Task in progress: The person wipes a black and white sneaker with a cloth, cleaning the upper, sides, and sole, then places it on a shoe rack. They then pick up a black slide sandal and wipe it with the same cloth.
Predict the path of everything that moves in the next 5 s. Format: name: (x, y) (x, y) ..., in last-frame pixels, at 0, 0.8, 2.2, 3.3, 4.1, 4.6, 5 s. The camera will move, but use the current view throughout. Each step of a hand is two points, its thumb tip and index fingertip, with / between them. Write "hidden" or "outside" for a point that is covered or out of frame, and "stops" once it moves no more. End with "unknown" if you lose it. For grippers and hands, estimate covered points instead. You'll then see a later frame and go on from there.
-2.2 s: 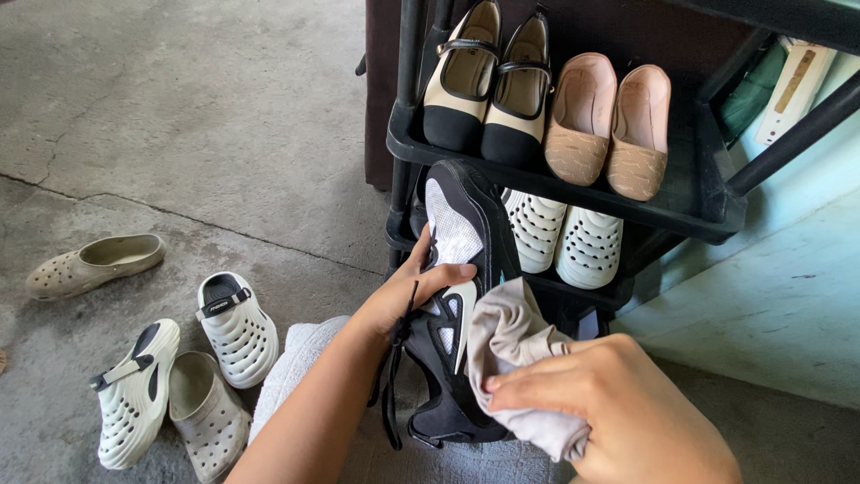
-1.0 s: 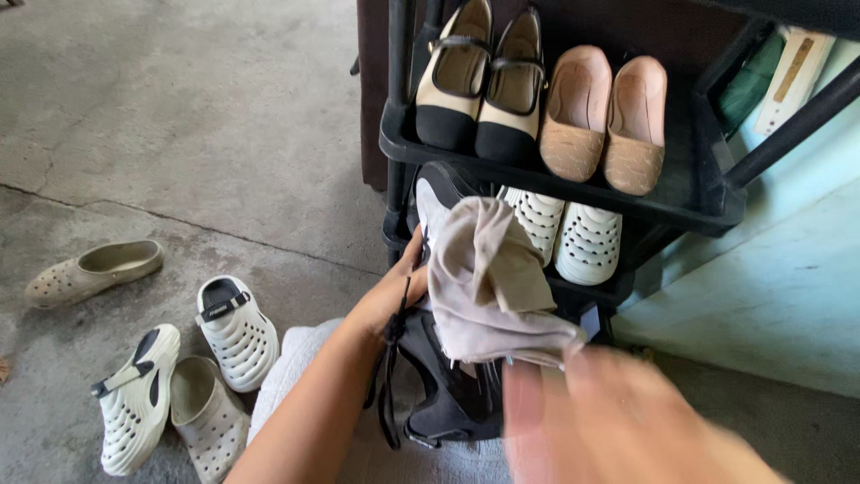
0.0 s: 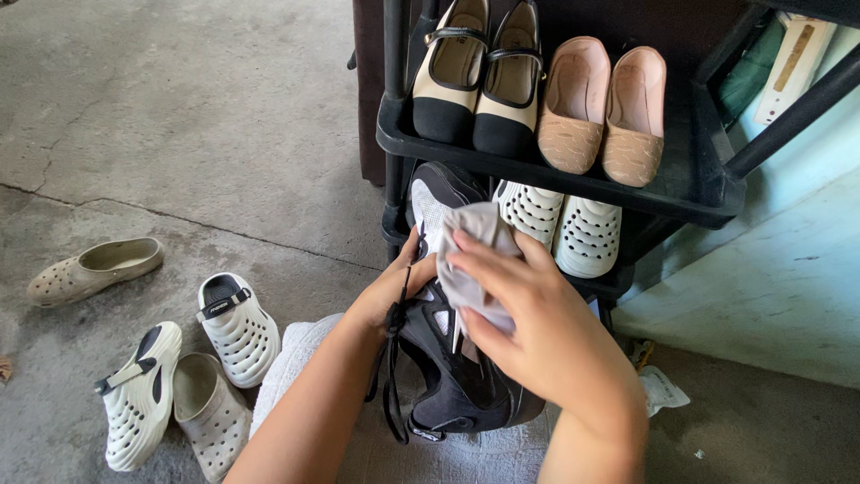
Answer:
black and white sneaker: (460, 307) (455, 299) (456, 296) (468, 315) (468, 339) (468, 305) (472, 292)
light grey cloth: (477, 258) (480, 396) (443, 410) (462, 231) (449, 262) (472, 244) (496, 241)
left hand: (437, 252)/(424, 240) (437, 231)/(445, 215) (425, 230)/(436, 214) (419, 229)/(456, 239) (407, 251)/(391, 268) (458, 341)/(454, 315) (469, 287)/(468, 264)
right hand: (462, 320)/(452, 261) (519, 456)/(479, 422) (494, 471)/(443, 460) (447, 285)/(443, 248) (460, 306)/(444, 276) (476, 255)/(471, 238) (490, 252)/(485, 234)

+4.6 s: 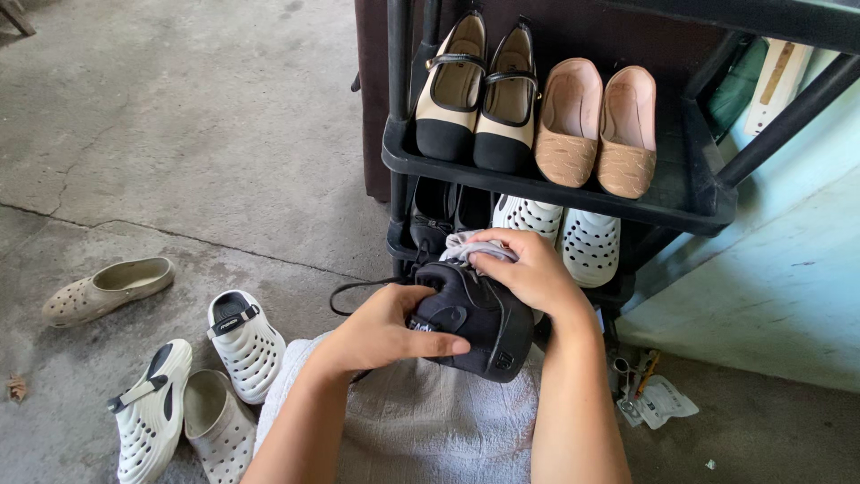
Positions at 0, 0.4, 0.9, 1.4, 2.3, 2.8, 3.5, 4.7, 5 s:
black and white sneaker: (468, 309) (472, 297) (416, 277) (407, 227) (413, 254) (408, 258) (411, 232) (399, 243) (415, 224)
light grey cloth: (470, 250) (493, 246) (444, 224) (382, 268) (477, 216) (461, 220) (383, 317) (428, 242) (407, 272)
left hand: (458, 343)/(455, 320) (468, 291)/(467, 269) (397, 240)/(408, 236) (319, 228)/(389, 234) (441, 278)/(445, 243) (437, 284)/(441, 245) (295, 244)/(396, 237) (351, 270)/(428, 243) (299, 255)/(407, 261)
right hand: (475, 260)/(470, 245) (487, 257)/(483, 240) (428, 272)/(425, 235) (384, 316)/(372, 297) (464, 223)/(478, 182) (455, 233)/(455, 197) (383, 327)/(368, 299) (413, 272)/(406, 243) (383, 311)/(372, 288)

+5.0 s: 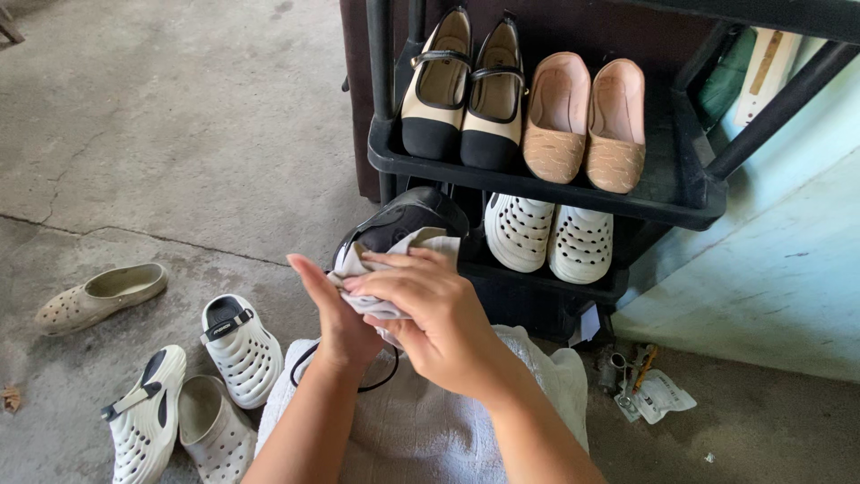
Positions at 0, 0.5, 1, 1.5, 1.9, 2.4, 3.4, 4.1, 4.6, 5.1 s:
black and white sneaker: (403, 226) (381, 243) (379, 250) (388, 241) (390, 246) (431, 259) (478, 242) (494, 217) (434, 187) (437, 185)
light grey cloth: (392, 276) (523, 236) (420, 233) (432, 256) (483, 213) (516, 232) hidden (528, 266) (468, 222) (428, 290)
left hand: (287, 261)/(397, 264) (287, 227)/(352, 224) (337, 235)/(383, 225) (319, 252)/(373, 230) (298, 276)/(347, 249) (348, 302)/(392, 279) (380, 290)/(392, 269) (456, 332)/(410, 212) (446, 307)/(381, 214) (411, 301)/(392, 217)
right hand: (368, 316)/(356, 293) (585, 211)/(567, 211) (436, 252)/(443, 214) (424, 279)/(441, 246) (493, 229)/(503, 197) (512, 230)/(484, 216) (577, 213)/(527, 185) (549, 206)/(568, 187) (459, 238)/(470, 205) (433, 318)/(428, 290)

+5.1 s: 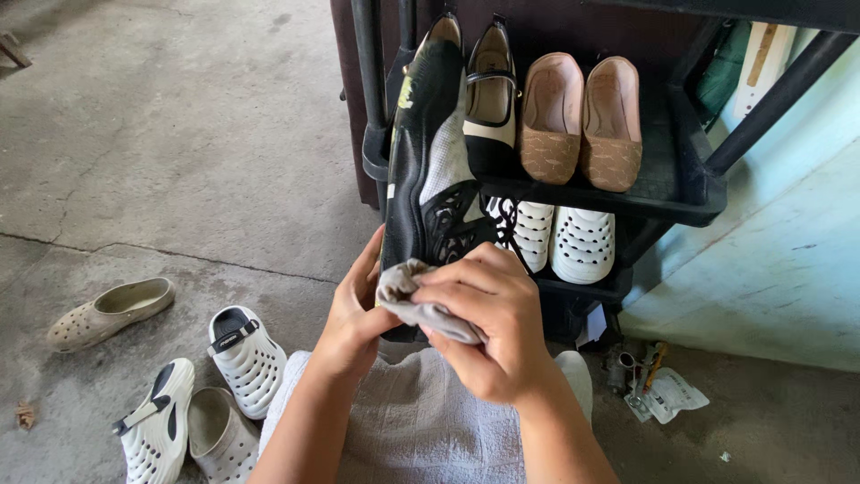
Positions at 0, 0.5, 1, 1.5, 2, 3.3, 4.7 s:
black and white sneaker: (433, 195) (426, 215) (474, 304) (473, 312) (456, 302) (459, 287) (457, 299)
light grey cloth: (423, 298) (570, 258) (652, 242) (601, 226) (495, 258) (550, 344) (504, 263)
left hand: (409, 310)/(390, 227) (379, 305)/(399, 249) (382, 369)/(431, 282) (382, 380)/(436, 284) (391, 351)/(422, 275) (377, 330)/(427, 270) (375, 347)/(430, 274)
right hand: (429, 325)/(423, 298) (603, 268)/(583, 243) (673, 246)/(700, 206) (593, 243)/(603, 199) (470, 289)/(456, 276) (599, 314)/(584, 281) (477, 301)/(453, 280)

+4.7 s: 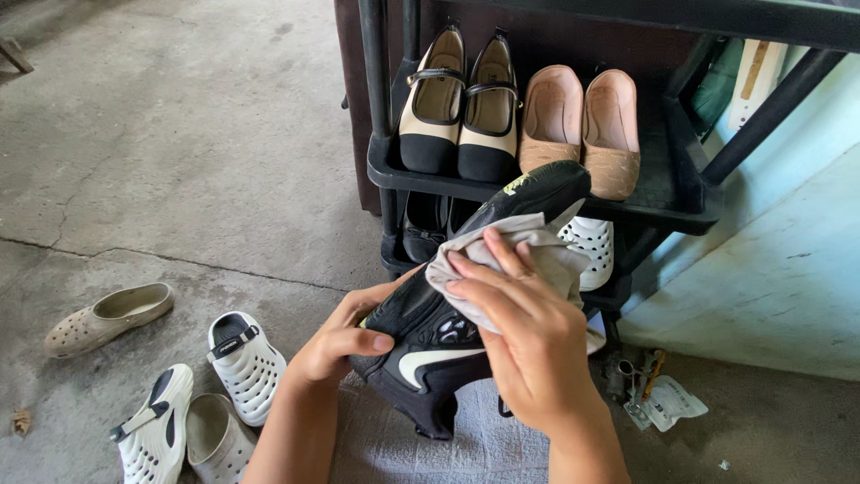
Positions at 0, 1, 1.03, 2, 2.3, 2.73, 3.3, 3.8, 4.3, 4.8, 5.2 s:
black and white sneaker: (457, 302) (446, 269) (447, 268) (472, 302) (460, 306) (460, 276) (458, 280) (494, 321) (476, 301) (463, 294) (466, 274)
light grey cloth: (504, 266) (518, 323) (536, 316) (533, 235) (507, 269) (464, 303) (576, 337) (630, 262) (543, 234) (496, 288) (457, 341)
left hand: (377, 349)/(430, 278) (371, 315)/(417, 268) (370, 314)/(417, 270) (386, 342)/(442, 286) (390, 343)/(436, 272) (391, 331)/(426, 262) (380, 325)/(430, 268) (386, 366)/(452, 296) (386, 346)/(442, 281) (386, 346)/(429, 269) (379, 338)/(428, 264)
right hand: (478, 304)/(454, 283) (569, 317)/(547, 276) (595, 303)/(578, 257) (527, 265)/(505, 244) (483, 299)/(457, 284) (450, 347)/(419, 315) (638, 303)/(616, 250) (654, 258)/(673, 219) (533, 267)/(517, 239) (467, 324)/(437, 302) (455, 394)/(408, 371)

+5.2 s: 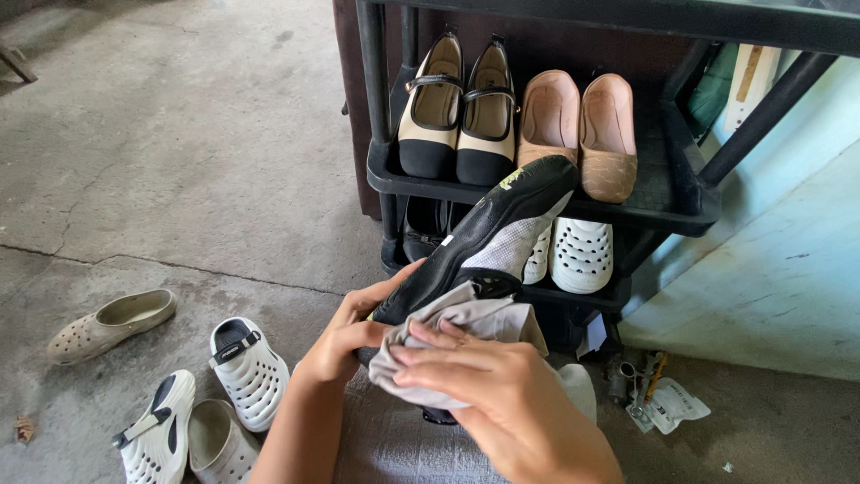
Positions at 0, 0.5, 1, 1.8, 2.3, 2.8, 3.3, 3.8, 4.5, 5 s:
black and white sneaker: (464, 276) (473, 296) (478, 308) (475, 306) (477, 323) (416, 177) (325, 40) outside outside outside
light grey cloth: (454, 343) (652, 282) (579, 234) (637, 321) (606, 340) (473, 356) (456, 363) (457, 352) (455, 356) (435, 339)
left hand: (377, 341)/(426, 267) (366, 357)/(435, 279) (380, 351)/(445, 302) (367, 346)/(435, 308) (317, 274)/(403, 271) (444, 289)/(373, 230) (386, 178)/(283, 111) outside outside outside
right hand: (452, 396)/(406, 373) (710, 287)/(732, 234) (575, 277)/(580, 238) (709, 281)/(691, 225) (644, 257)/(630, 226) (542, 257)/(483, 253) (522, 277)/(489, 259) (497, 272)/(476, 270) (491, 276)/(470, 275) (472, 275)/(451, 278)

